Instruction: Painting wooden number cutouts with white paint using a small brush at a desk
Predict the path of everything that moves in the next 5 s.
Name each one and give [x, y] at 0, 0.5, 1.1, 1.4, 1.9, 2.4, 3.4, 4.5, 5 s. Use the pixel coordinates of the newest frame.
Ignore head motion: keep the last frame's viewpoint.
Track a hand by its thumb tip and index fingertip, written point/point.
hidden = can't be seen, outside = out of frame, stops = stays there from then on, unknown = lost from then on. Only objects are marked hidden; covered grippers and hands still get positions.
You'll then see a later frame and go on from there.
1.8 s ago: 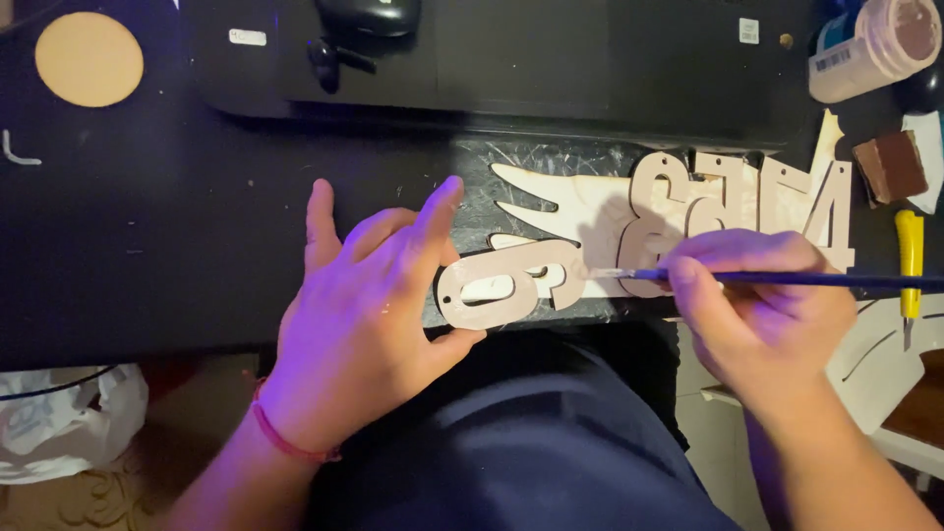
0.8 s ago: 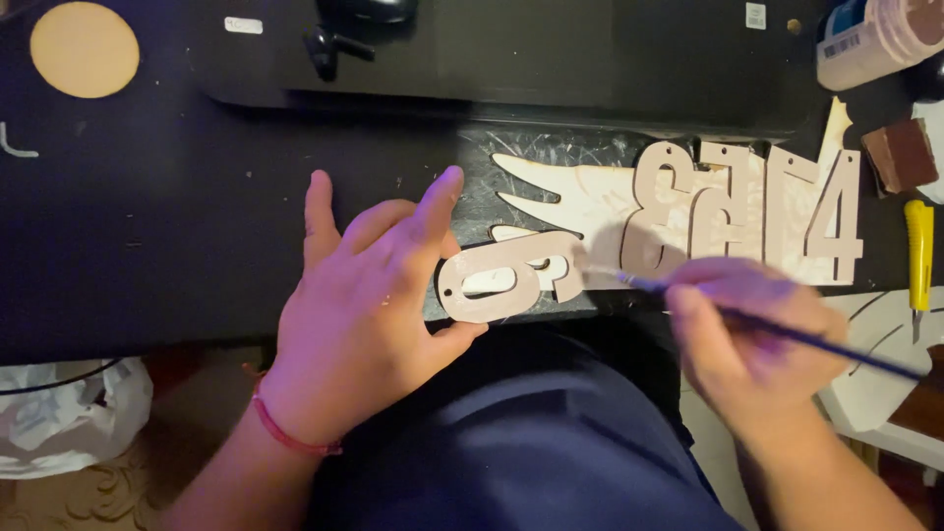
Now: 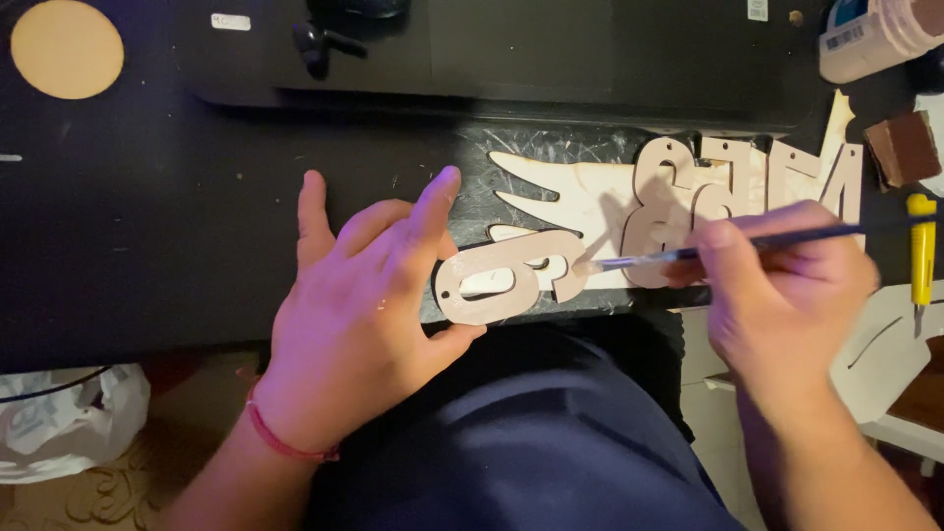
small dark-handled paintbrush: [767, 242] [770, 332] [764, 367] [750, 380] [753, 378] [755, 364] [723, 354] [647, 344] [642, 334]
left hand: [473, 339]/[446, 175] [472, 336]/[444, 179] [474, 335]/[443, 177] [475, 338]/[444, 177] [473, 338]/[443, 180] [472, 337]/[442, 179] [484, 353]/[454, 183] [492, 342]/[454, 185] [495, 335]/[456, 184]
right hand: [715, 219]/[725, 238] [686, 302]/[704, 310] [696, 328]/[712, 347] [679, 341]/[693, 352] [686, 337]/[708, 352] [686, 326]/[690, 345] [684, 324]/[679, 342] [560, 322]/[592, 325] [539, 313]/[569, 314]

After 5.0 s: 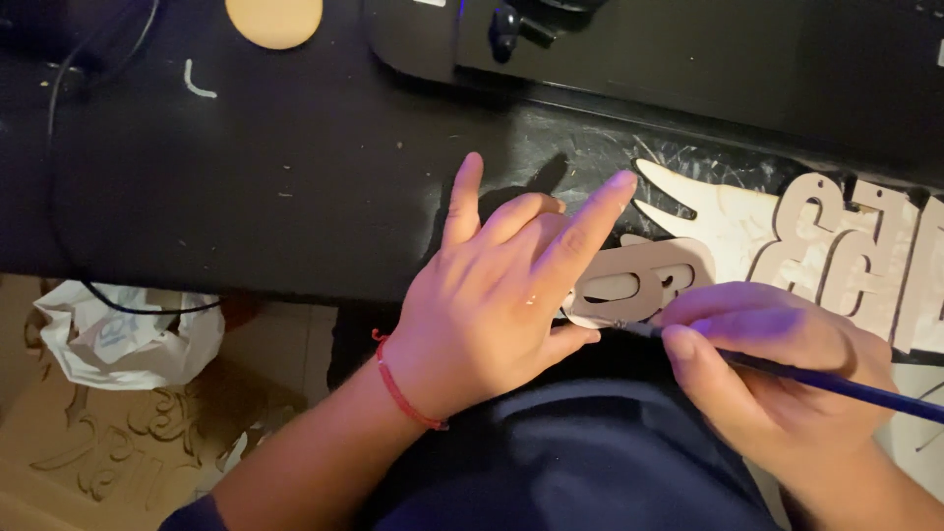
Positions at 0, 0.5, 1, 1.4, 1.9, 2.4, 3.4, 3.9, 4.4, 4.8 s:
small dark-handled paintbrush: [797, 373] [798, 357] [812, 359] [813, 349] [831, 353] [870, 367] [920, 299] [916, 277] [888, 258] [866, 285]
right hand: [673, 330]/[708, 338] [686, 334]/[715, 335] [685, 337]/[713, 338] [681, 331]/[709, 325] [748, 344]/[767, 343] [765, 354]/[760, 354] [766, 305]/[781, 301] [759, 304]/[764, 297] [732, 270]/[754, 278] [738, 292]/[731, 290]

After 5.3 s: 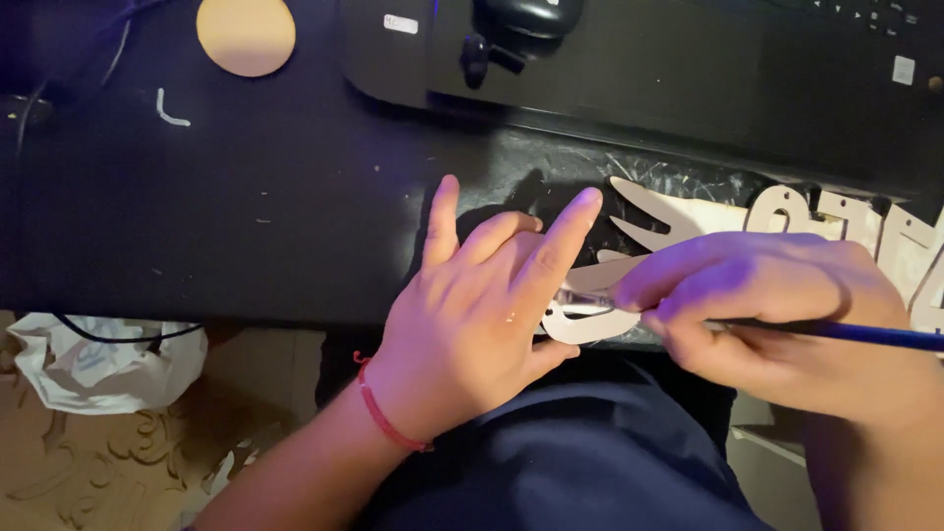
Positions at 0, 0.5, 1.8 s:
small dark-handled paintbrush: [789, 326] [793, 329] [756, 435]
right hand: [665, 315]/[677, 330] [666, 313]/[679, 331] [637, 390]/[667, 393]

